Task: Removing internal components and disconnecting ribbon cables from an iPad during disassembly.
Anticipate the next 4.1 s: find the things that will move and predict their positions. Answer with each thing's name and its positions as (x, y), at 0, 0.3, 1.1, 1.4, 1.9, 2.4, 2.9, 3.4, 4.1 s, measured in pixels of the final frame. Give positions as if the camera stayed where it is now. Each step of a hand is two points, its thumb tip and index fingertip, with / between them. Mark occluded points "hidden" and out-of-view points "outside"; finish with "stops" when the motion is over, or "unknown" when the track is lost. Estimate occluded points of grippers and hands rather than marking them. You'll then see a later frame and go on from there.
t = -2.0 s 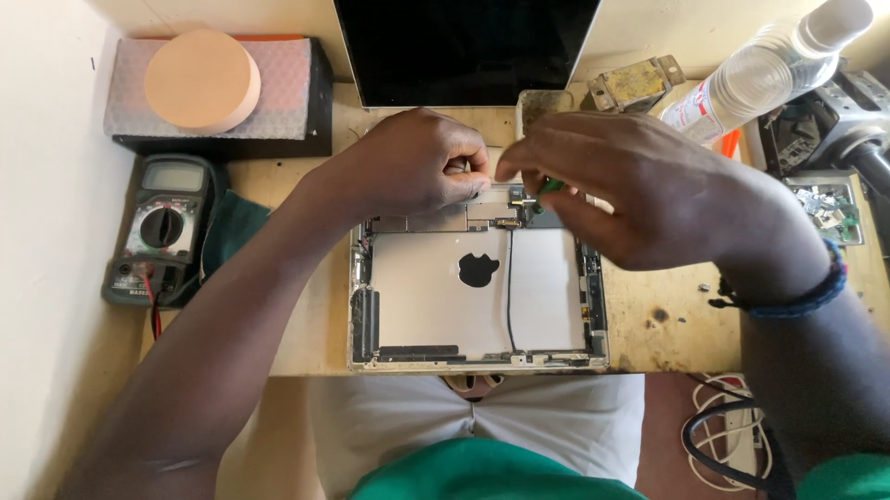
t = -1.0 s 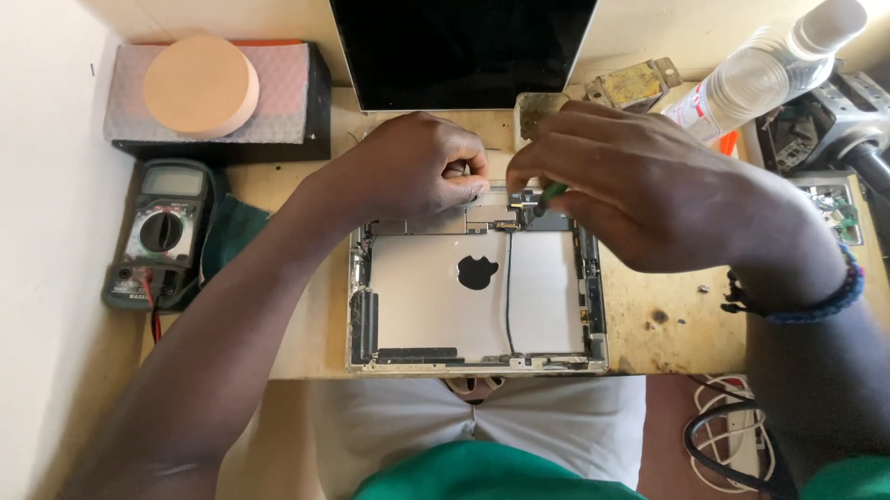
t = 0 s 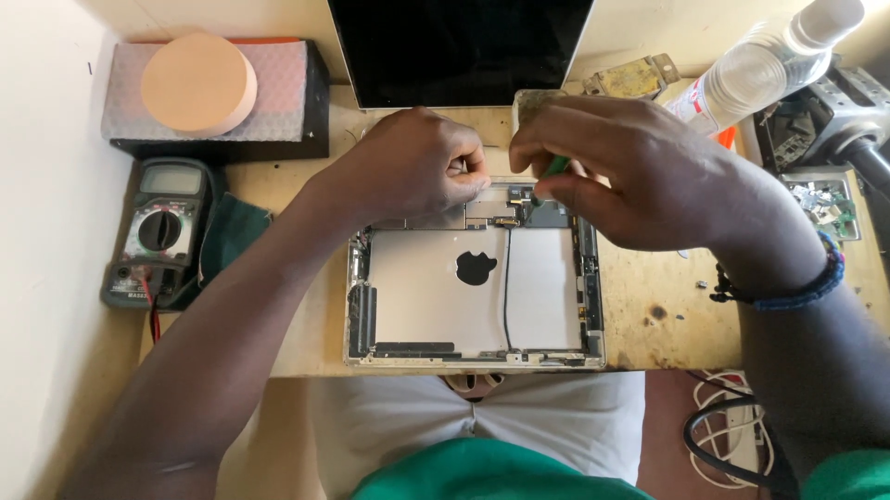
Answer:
green-handled precision screwdriver: (556, 167) (560, 152) (557, 153) (563, 135) (558, 115) (567, 114) (569, 115) (566, 116) (577, 114)
left hand: (468, 183)/(456, 192) (463, 183)/(459, 192) (463, 185)/(459, 189) (468, 175)/(468, 186) (482, 157)/(488, 158) (487, 159)/(492, 161) (491, 172)/(493, 172) (512, 168)/(511, 163) (486, 152)/(497, 160)
right hand: (540, 174)/(528, 171) (519, 168)/(527, 149) (534, 153)/(537, 159) (542, 125)/(545, 125) (547, 102)/(547, 111) (556, 100)/(554, 107) (557, 101)/(559, 108) (556, 103)/(557, 110) (567, 98)/(565, 108)

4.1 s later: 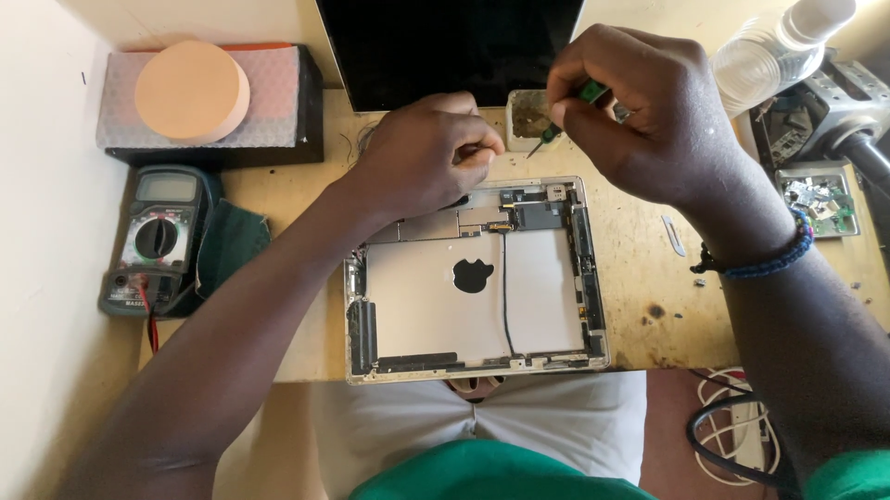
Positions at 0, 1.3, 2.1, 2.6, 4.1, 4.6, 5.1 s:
green-handled precision screwdriver: (572, 112) (580, 150) (582, 149) (580, 152) (594, 163) (592, 173) (600, 162)
left hand: (481, 152)/(493, 159) (471, 191)/(469, 183) (481, 251)/(455, 225) (480, 238)/(467, 219) stops
right hand: (561, 96)/(560, 107) (560, 131)/(566, 157) (569, 127)/(567, 151) (566, 132)/(566, 157) (553, 192)/(557, 174) (583, 196)/(542, 176) (571, 201)/(555, 139)

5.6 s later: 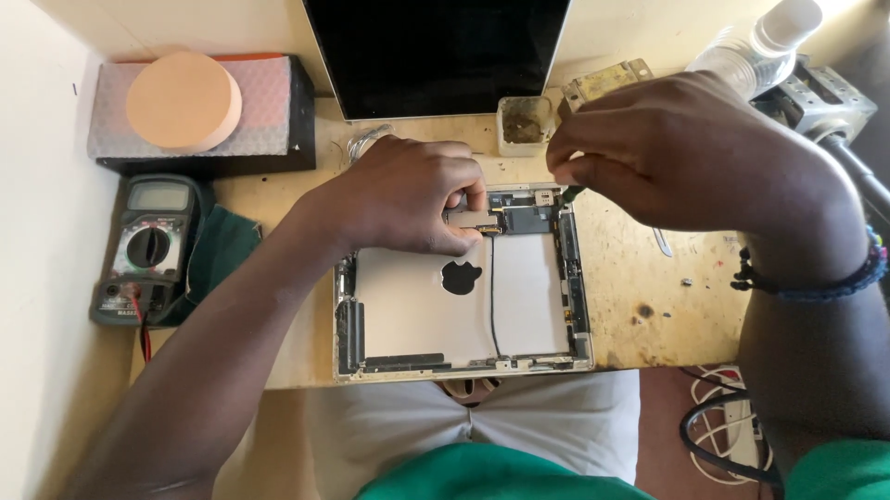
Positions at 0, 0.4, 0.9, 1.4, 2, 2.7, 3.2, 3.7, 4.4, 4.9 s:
green-handled precision screwdriver: (576, 187) (582, 170) (582, 167) (589, 160) (589, 154) (591, 124) (579, 125) (598, 116) (606, 117) (605, 123)
long shielded iPad logic board: (464, 219) (463, 220) (463, 220) (463, 219) (460, 220) (536, 222) stops
left hand: (465, 240)/(460, 222) (469, 241)/(462, 218) (473, 244)/(467, 214) (473, 246)/(464, 215) (469, 248)/(462, 217) (491, 209)/(481, 200) (526, 234)/(532, 166) (524, 218)/(545, 171) (525, 238)/(552, 175) (490, 185)/(491, 184)
right hand: (570, 158)/(570, 167) (570, 175)/(552, 175) (562, 208)/(548, 162) (560, 179)/(556, 161) (573, 167)/(564, 157) (588, 115)/(585, 135) (578, 120)/(575, 138) (607, 117)/(587, 119) (629, 110)/(602, 126) (588, 118)/(594, 122)

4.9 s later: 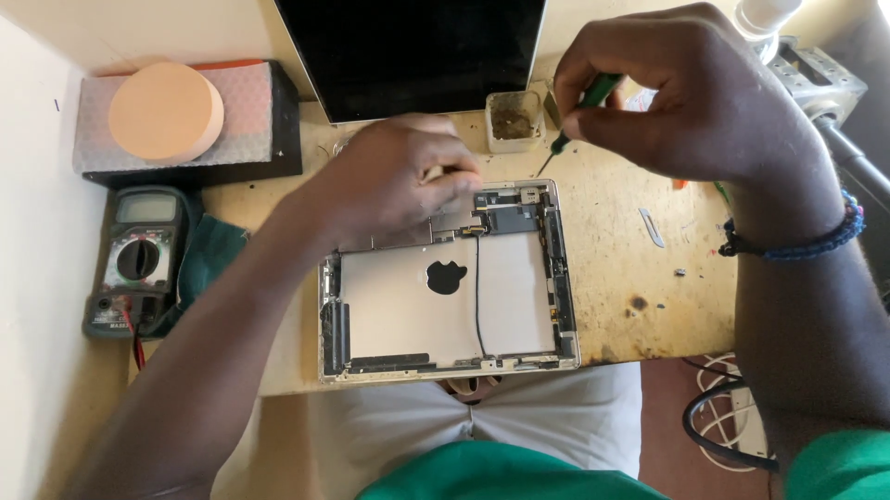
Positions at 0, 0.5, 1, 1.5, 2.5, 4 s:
green-handled precision screwdriver: (580, 114) (554, 135) (551, 135) (548, 134) hidden hidden
long shielded iPad logic board: (451, 221) (440, 221) (443, 221) (448, 218) (430, 218) (425, 208)
left hand: (472, 182)/(474, 181) (431, 255)/(422, 220) (440, 245)/(438, 220) (439, 232)/(436, 224) (362, 191)/(376, 202) (385, 192)/(391, 190)
right hand: (563, 110)/(568, 114) (524, 139)/(542, 131) (524, 136)/(542, 127) (529, 137)/(534, 128) (507, 222)/(519, 199) (498, 228)/(515, 195)

